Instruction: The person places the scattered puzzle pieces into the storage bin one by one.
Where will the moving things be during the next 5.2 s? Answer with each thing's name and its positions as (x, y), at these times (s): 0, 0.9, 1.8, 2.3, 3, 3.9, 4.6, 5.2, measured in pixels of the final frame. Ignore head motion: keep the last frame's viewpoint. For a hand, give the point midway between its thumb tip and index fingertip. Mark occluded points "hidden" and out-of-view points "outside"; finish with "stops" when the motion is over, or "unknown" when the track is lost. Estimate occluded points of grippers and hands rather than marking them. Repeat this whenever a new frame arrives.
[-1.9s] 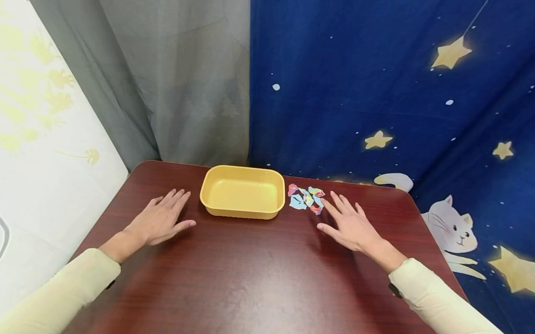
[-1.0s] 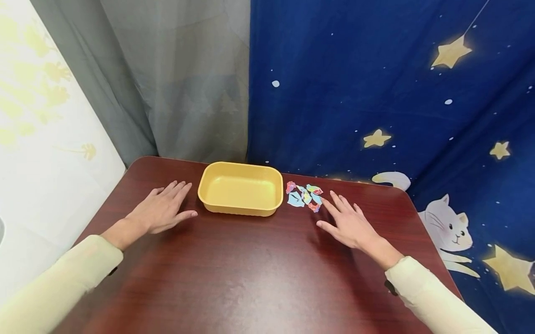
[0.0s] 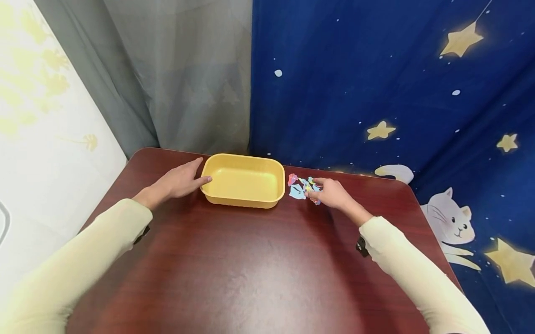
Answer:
right hand: (306, 187) (301, 194) (297, 197) (295, 201) (296, 199) (293, 198) (294, 199) (296, 190)

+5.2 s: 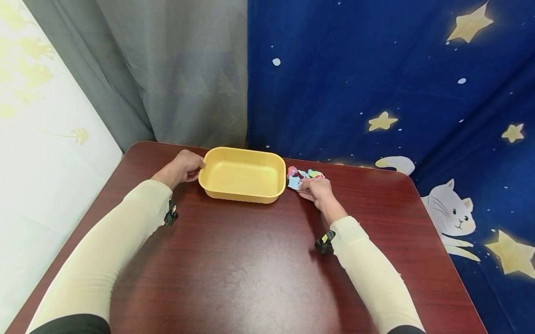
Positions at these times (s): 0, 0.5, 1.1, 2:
light blue puzzle piece: (294, 184) (301, 176) (301, 158) (270, 151)
right hand: (296, 184) (305, 169) (302, 151) (271, 147)

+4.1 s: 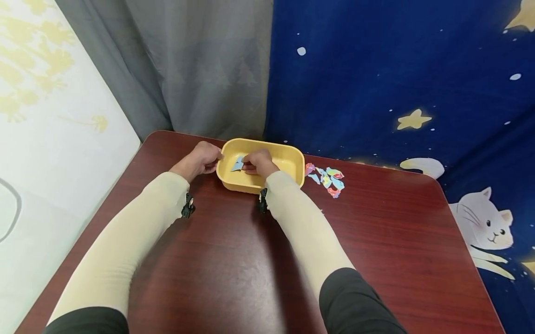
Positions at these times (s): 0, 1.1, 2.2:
right hand: (238, 160) (244, 160) (255, 147)

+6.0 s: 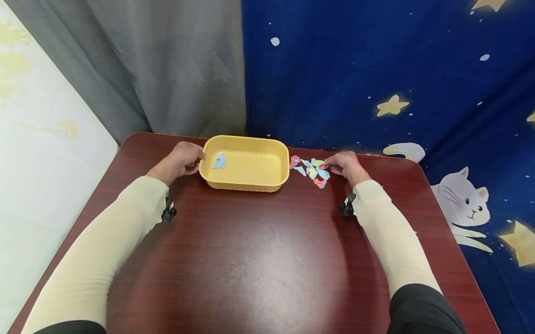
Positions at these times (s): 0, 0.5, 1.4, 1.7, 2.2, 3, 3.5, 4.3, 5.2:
green and red puzzle piece: (318, 164) (316, 164) (316, 156) (315, 152) (306, 147) (278, 144) (265, 147) (245, 153) (235, 159)
right hand: (322, 160) (320, 165) (317, 155) (312, 149) (301, 144) (273, 139) (261, 142) (243, 151) (233, 156)

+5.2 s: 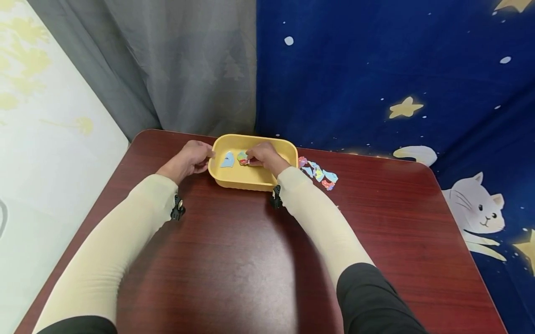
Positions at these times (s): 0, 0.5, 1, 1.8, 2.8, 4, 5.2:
right hand: (242, 156) (240, 156) (244, 157) (251, 147) (277, 145) (313, 156) (313, 171)

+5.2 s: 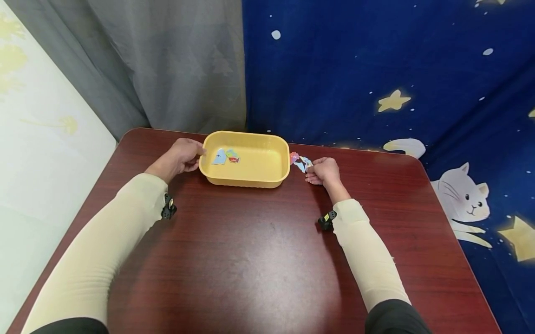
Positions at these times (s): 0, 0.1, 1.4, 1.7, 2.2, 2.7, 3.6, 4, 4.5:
blue and yellow puzzle piece: (307, 163) (307, 163) (308, 161) (311, 157) (315, 149) (310, 143) (287, 136) (277, 136) (268, 141)
right hand: (305, 167) (304, 168) (307, 163) (309, 158) (313, 150) (311, 145) (288, 136) (279, 136) (268, 140)

